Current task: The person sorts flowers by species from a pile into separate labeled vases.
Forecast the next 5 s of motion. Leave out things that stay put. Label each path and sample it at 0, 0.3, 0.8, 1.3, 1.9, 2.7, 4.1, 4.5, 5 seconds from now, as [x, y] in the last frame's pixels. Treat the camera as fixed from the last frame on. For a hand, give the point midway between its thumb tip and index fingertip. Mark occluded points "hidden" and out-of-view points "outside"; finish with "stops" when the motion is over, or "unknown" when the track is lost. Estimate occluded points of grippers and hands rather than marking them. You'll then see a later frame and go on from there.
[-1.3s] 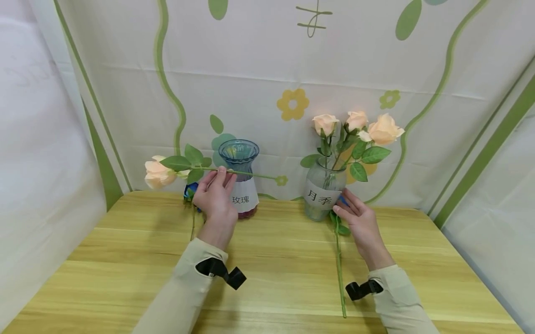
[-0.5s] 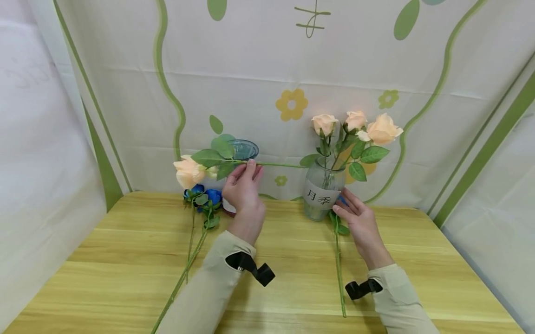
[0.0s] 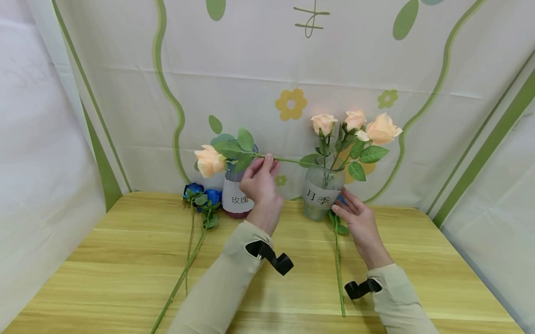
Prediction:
peach rose with leafy stem: [211, 161] [214, 152] [224, 148] [235, 138] [261, 126] [290, 116] [307, 137] stops
left hand: [268, 155] [272, 150] [280, 147] [290, 146] [309, 149] [324, 148] [275, 182] [216, 156] [225, 146]

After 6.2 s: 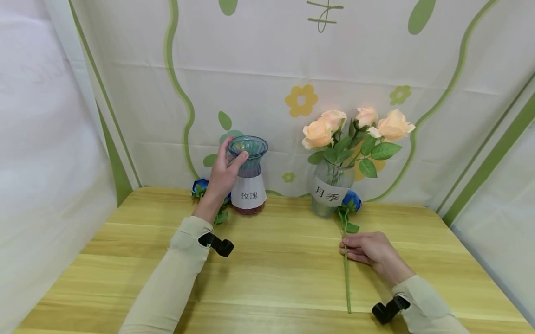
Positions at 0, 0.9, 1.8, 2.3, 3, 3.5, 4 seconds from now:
blue rose with leafy stem: [351, 201] [423, 237] [400, 232] [385, 211] [375, 189] [364, 175] [366, 151]
right hand: [344, 241] [354, 217] [346, 189] [327, 171] [306, 158] [294, 152] [291, 145]

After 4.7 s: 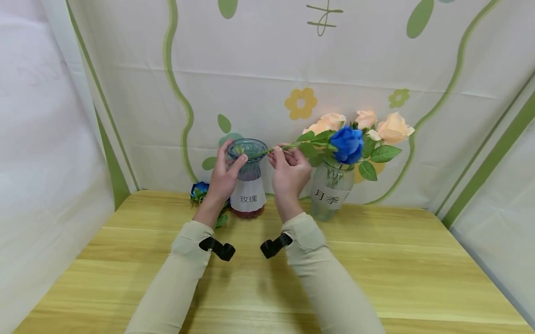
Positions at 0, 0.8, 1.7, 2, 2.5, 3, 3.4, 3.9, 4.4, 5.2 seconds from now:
blue rose with leafy stem: [347, 145] [314, 112] [290, 124] stops
dark blue rose with thin stem: [198, 192] [198, 192] [198, 192] [198, 192] [198, 192] [198, 192] [198, 192] [198, 192] [200, 189] [160, 156]
left hand: [237, 146] [237, 145] [237, 145] [237, 145] [237, 146] [215, 163] [196, 192] [196, 228] [196, 229] [175, 200]
right hand: [277, 145] [266, 144] [269, 162] [263, 184] [256, 194] stops

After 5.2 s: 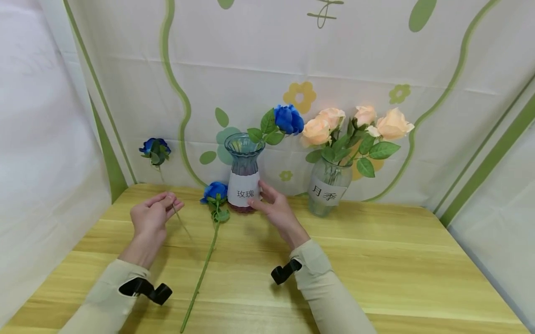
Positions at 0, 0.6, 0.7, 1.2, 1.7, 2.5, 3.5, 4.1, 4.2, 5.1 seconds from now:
dark blue rose with thin stem: [155, 149] [153, 146] [151, 146] [107, 151] [94, 149] [92, 128] [144, 97] [183, 91] [196, 92] [212, 110]
left hand: [171, 194] [176, 187] [177, 187] [178, 173] [172, 150] [180, 129] [215, 130] [222, 132] [222, 133] [208, 167]

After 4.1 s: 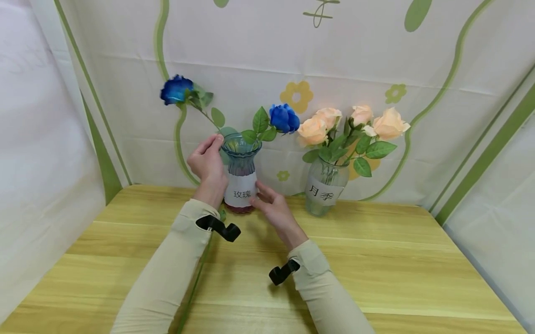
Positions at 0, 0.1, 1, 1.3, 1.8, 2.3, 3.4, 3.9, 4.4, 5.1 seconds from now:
dark blue rose with thin stem: [178, 91] [192, 92] [208, 109] stops
blue rose with long thick stem: [212, 194] [212, 194] [212, 194] [212, 194] [212, 194] [211, 194] [163, 160] [136, 148] [104, 157] [85, 133]
left hand: [218, 132] [218, 133] [204, 167] [202, 201] [203, 228] [210, 234] [185, 189] [166, 165] [156, 142] [160, 130]

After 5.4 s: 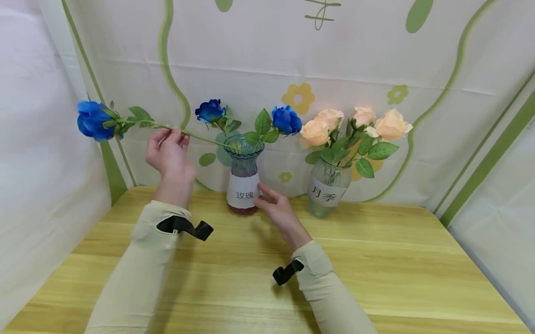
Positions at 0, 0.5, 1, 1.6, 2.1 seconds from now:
blue rose with long thick stem: [97, 121] [109, 103] [137, 99] [170, 98] [173, 102]
left hand: [172, 126] [188, 119] [208, 127] [221, 135] [222, 136]

